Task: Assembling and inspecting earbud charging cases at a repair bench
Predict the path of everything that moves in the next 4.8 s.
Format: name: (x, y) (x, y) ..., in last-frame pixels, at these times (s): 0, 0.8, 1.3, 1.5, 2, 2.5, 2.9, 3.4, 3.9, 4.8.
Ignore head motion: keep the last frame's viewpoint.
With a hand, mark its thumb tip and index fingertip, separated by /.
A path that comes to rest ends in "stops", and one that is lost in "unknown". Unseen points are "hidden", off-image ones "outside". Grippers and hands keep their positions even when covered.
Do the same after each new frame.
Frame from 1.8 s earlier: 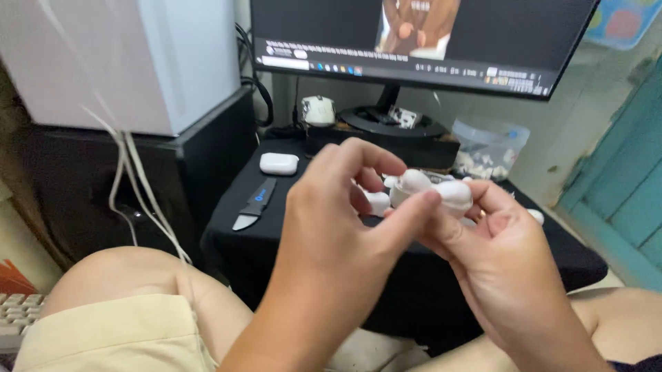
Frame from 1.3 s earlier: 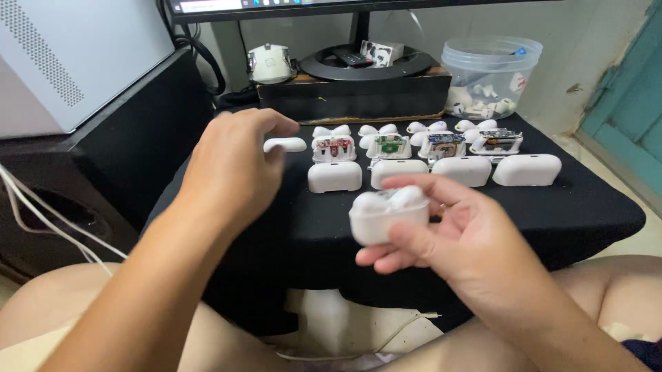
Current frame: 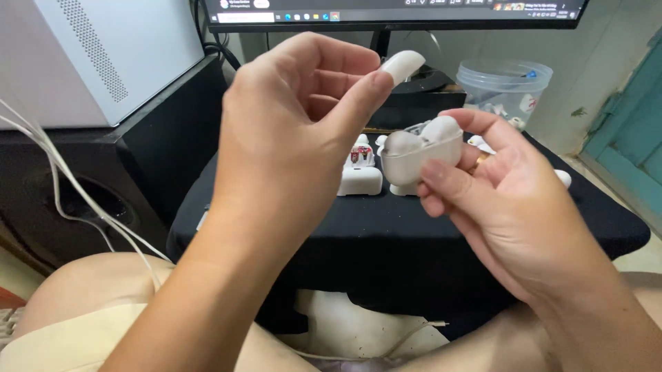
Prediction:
white charging case body: (422, 160) (434, 156) (435, 162) (435, 164) (421, 159) (432, 170) (408, 185) (412, 186) (399, 236) (404, 231)
white charging case lid: (399, 69) (422, 130) (423, 139) (418, 140) (423, 139) (426, 152) (401, 140) (397, 143) (392, 195) (401, 192)
left hand: (390, 74)/(381, 80) (439, 180)/(423, 135) (450, 184)/(431, 148) (449, 181)/(420, 158) (387, 180)/(428, 140) (426, 191)/(405, 139) (382, 136)/(389, 154) (401, 140)/(407, 158) (408, 185)/(391, 205) (402, 178)/(390, 198)
right hand: (428, 166)/(445, 123) (451, 151)/(428, 109) (464, 165)/(418, 138) (465, 166)/(418, 141) (439, 155)/(412, 141) (420, 179)/(440, 146) (415, 199)/(401, 178) (429, 168)/(405, 164) (422, 200)/(396, 226) (414, 182)/(401, 223)

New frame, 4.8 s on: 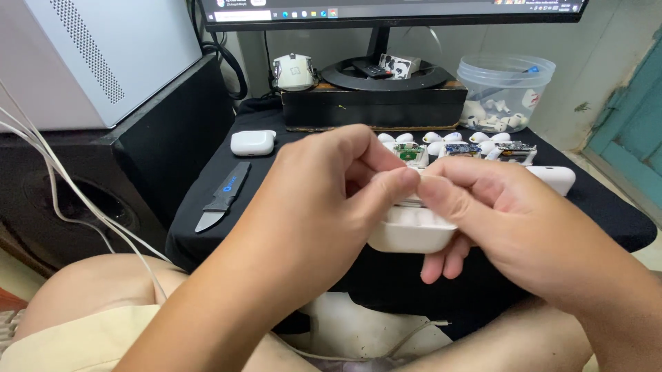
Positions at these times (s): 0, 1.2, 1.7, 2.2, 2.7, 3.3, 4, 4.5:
white charging case body: (411, 231) (387, 191) (413, 182) (413, 178) (408, 189) (397, 184) (307, 140) (308, 141)
white charging case lid: (408, 189) (395, 157) (412, 146) (410, 145) (399, 155) (396, 144) (312, 123) (311, 130)
left hand: (408, 176)/(395, 197) (371, 121)/(369, 150) (404, 146)/(385, 151) (382, 131)/(381, 133) (387, 144)/(382, 153) (366, 149)/(370, 157) (288, 124)/(274, 119) (306, 118)/(299, 118)
right hand: (421, 178)/(408, 221) (412, 184)/(407, 134) (441, 161)/(432, 124) (431, 171)/(429, 119) (427, 176)/(425, 127) (417, 188)/(422, 133) (435, 175)/(414, 158) (431, 177)/(410, 164)

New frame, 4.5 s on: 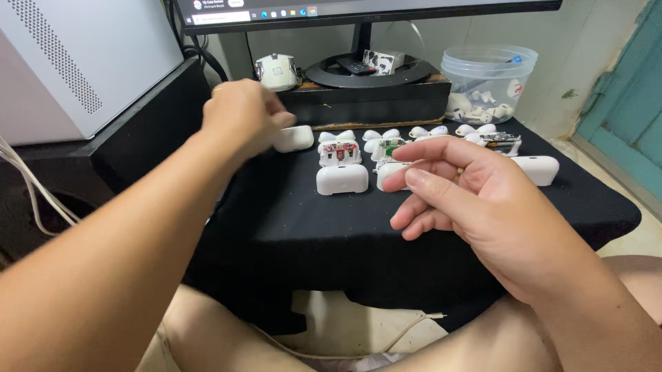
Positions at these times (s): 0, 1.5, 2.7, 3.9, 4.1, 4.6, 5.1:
white charging case body: (294, 142) hidden (264, 144) stops
white charging case lid: (294, 131) hidden (264, 134) stops
white charging case shell: (342, 180) (342, 180) (382, 119) (396, 133) (413, 133) (414, 133) (426, 127)
case insert with red circuit board: (339, 154) (342, 149) (263, 185) hidden hidden (277, 190) (264, 199)
left hand: (290, 119)/(284, 119) (348, 144)/(339, 143) (279, 191)/(290, 172) (387, 155)/(386, 162) (317, 122)/(335, 129) (288, 200)/(275, 190) (248, 188)/(289, 186)
right hand: (410, 174)/(391, 161) (446, 154)/(433, 147) (385, 137)/(395, 93) (442, 112)/(401, 115) (453, 110)/(419, 120) (451, 113)/(418, 122) (463, 112)/(430, 119)

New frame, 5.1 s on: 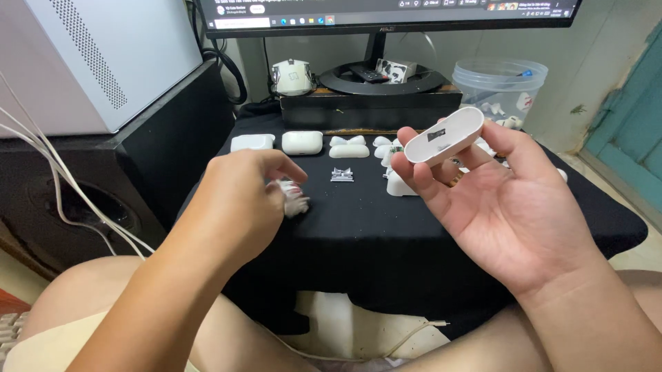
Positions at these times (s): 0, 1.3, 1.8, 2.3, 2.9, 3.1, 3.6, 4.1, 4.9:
white charging case shell: (445, 136) (439, 138) (422, 148) (410, 156) (408, 161) (429, 152) (433, 148) (423, 155) (423, 175)
case insert with red circuit board: (291, 197) (298, 189) (382, 117) (407, 134) (404, 140) hidden hidden hidden hidden
small metal hinge: (342, 175) (342, 175) (342, 175) (342, 175) (342, 175) (342, 175) (347, 181) (371, 127) (398, 166)
left hand: (268, 188)/(306, 188) (307, 188)/(280, 216) (393, 124)/(379, 131) (407, 144)/(394, 155) (379, 151)/(383, 157) (319, 160)/(323, 149) (343, 186)/(343, 186) (371, 133)/(376, 137) (393, 161)/(402, 174)
right hand: (481, 123)/(448, 129) (480, 127)/(442, 132) (457, 134)/(432, 131) (440, 143)/(411, 135) (437, 142)/(407, 143) (461, 136)/(407, 143) (472, 130)/(427, 133) (470, 124)/(402, 139) (454, 131)/(402, 162)

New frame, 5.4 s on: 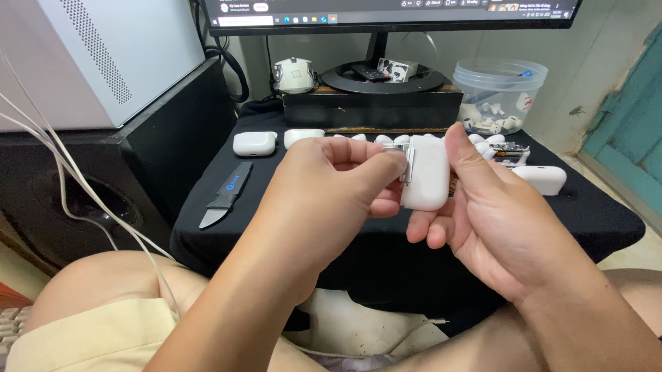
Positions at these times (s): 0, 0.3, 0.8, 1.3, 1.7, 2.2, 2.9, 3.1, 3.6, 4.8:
white charging case shell: (425, 174) (420, 172) (415, 173) (414, 162) (415, 172) (430, 190) (404, 169) (409, 160) (419, 152) (428, 148)
case insert with red circuit board: hidden hidden hidden hidden hidden hidden (402, 170) (408, 159) (419, 156) (424, 148)
small metal hinge: (401, 162) (398, 163) (385, 156) (387, 154) (395, 162) (405, 177) (406, 162) (419, 153) (422, 142) (446, 148)
left hand: (398, 157)/(411, 173) (395, 160)/(389, 178) (391, 169)/(379, 185) (385, 161)/(376, 171) (397, 148)/(401, 172) (415, 170)/(400, 170) (387, 152)/(392, 139) (396, 144)/(398, 134) (392, 138)/(397, 136) (424, 146)/(411, 135)
right hand: (453, 127)/(396, 163) (430, 148)/(391, 160) (413, 171)/(387, 157) (401, 161)/(394, 147) (426, 165)/(385, 141) (429, 156)/(398, 178) (456, 125)/(388, 146) (456, 137)/(410, 141) (459, 135)/(409, 136) (477, 137)/(426, 126)

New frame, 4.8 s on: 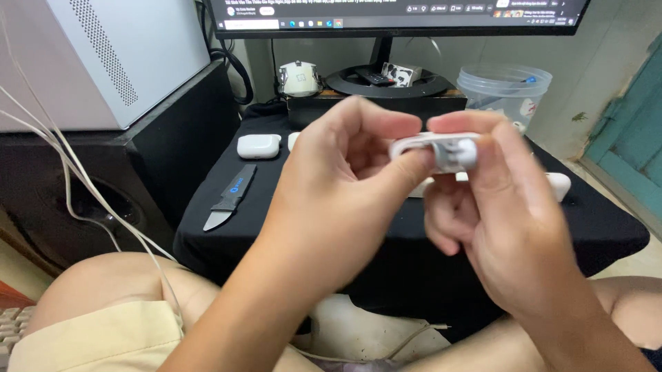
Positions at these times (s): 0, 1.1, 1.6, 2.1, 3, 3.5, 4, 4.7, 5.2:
white charging case shell: (433, 153) (428, 162) (420, 163) (437, 158) (427, 176) (437, 166) (449, 157) (440, 158) (451, 147)
case insert with red circuit board: (430, 153) (423, 164) (415, 162) (445, 141) (425, 162) (447, 146) (447, 143) (438, 144) (451, 135)
small metal hinge: (453, 154) (434, 151) (417, 143) (427, 139) (412, 148) (435, 139) (439, 126) (431, 123) (451, 111)
left hand: (431, 151)/(417, 140) (428, 154)/(426, 149) (433, 164)/(417, 153) (425, 147)/(413, 149) (406, 135)/(411, 162) (430, 132)/(424, 141) (376, 105)/(368, 118) (363, 134)/(357, 123) (363, 160)/(369, 147)
right hand: (484, 143)/(432, 130) (463, 137)/(421, 154) (456, 136)/(437, 184) (436, 152)/(430, 173) (432, 165)/(432, 182) (443, 149)/(450, 174) (468, 141)/(448, 166) (460, 147)/(437, 166) (470, 139)/(443, 146)

